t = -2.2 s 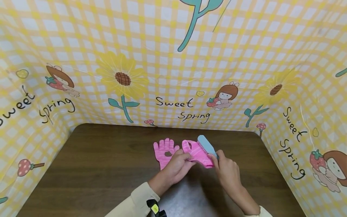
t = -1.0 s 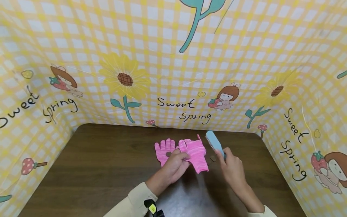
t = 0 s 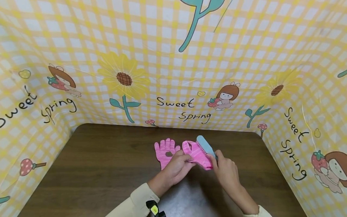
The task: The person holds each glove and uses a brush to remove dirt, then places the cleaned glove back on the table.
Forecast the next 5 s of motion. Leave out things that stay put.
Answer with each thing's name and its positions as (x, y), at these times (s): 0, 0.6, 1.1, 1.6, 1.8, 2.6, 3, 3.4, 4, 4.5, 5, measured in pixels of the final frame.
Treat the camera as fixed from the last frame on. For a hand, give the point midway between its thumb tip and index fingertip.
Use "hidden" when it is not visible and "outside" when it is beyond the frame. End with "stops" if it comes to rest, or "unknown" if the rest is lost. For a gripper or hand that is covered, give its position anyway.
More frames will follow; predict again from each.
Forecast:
light blue cleaning brush: (207, 148) (211, 147) (206, 149) (203, 150) (207, 148) (211, 146) (219, 145) (201, 154) (205, 150) (208, 148) (209, 147)
right hand: (205, 156) (209, 156) (205, 158) (202, 160) (205, 157) (209, 155) (215, 153) (200, 162) (203, 158) (206, 157) (207, 156)

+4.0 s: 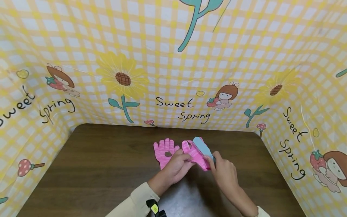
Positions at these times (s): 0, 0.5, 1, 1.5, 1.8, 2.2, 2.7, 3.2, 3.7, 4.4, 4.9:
light blue cleaning brush: (204, 149) (207, 148) (208, 147) (215, 146) (216, 147) (213, 147) (211, 148) (206, 144) (203, 144) (184, 143) (166, 143)
left hand: (188, 149) (188, 150) (187, 150) (187, 151) (184, 151) (186, 151) (182, 148) (179, 144) (177, 138) (149, 152) (151, 149)
right hand: (203, 158) (205, 157) (206, 156) (212, 155) (209, 157) (199, 162) (197, 163) (194, 159) (193, 157) (177, 154) (162, 152)

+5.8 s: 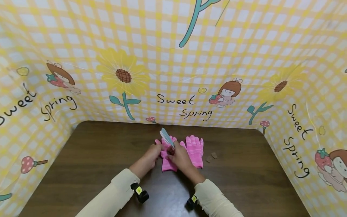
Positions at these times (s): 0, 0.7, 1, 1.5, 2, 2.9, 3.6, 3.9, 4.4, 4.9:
light blue cleaning brush: (169, 139) (174, 138) (174, 137) (187, 135) (205, 143) (205, 153) (209, 151) (213, 150) (223, 148) (215, 151)
pink knit glove: (168, 156) (171, 155) (170, 154) (174, 153) (186, 150) (198, 154) (199, 154) (200, 155) stops
flat brown piece of dirt: hidden hidden hidden (175, 147) (185, 144) hidden hidden (205, 150) (213, 149) hidden
left hand: (159, 149) (164, 150) (161, 151) (168, 146) (178, 143) (192, 146) (192, 149) (193, 151) stops
right hand: (163, 150) (167, 150) (166, 150) (176, 145) (199, 154) (201, 162) (207, 161) (210, 160) (217, 157) (211, 160)

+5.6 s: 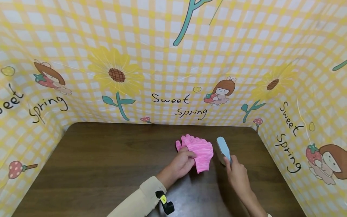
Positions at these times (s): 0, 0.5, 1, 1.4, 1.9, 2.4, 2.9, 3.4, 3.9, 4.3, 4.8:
light blue cleaning brush: (224, 150) (199, 151) (206, 147) (210, 146) (207, 148) (202, 148) (206, 146) (215, 144) (199, 149) (204, 148) (207, 147)
pink knit glove: (201, 153) (194, 152) (195, 151) (198, 152) (194, 151) (193, 150) (196, 149) (194, 150) (192, 150) (193, 150) (195, 150)
right hand: (219, 158) (198, 162) (203, 157) (207, 156) (203, 158) (201, 159) (203, 156) (210, 153) (198, 160) (202, 157) (205, 156)

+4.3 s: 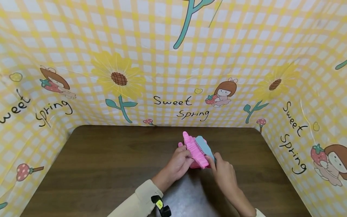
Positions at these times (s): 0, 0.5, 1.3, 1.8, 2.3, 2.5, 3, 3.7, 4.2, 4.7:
light blue cleaning brush: (206, 149) (209, 148) (199, 151) (206, 148) (214, 146) (213, 144) (200, 149) (207, 146) (213, 144) (201, 147)
right hand: (204, 159) (207, 157) (199, 162) (203, 157) (210, 156) (209, 156) (200, 161) (206, 157) (210, 154) (200, 158)

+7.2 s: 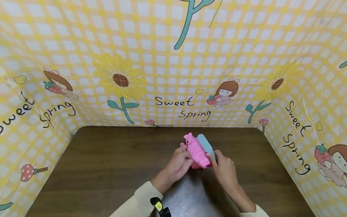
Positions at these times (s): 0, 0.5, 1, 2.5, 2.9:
light blue cleaning brush: (207, 146) (205, 148) (200, 150) (198, 150) (205, 146)
right hand: (203, 155) (200, 156) (197, 158) (195, 158) (202, 154)

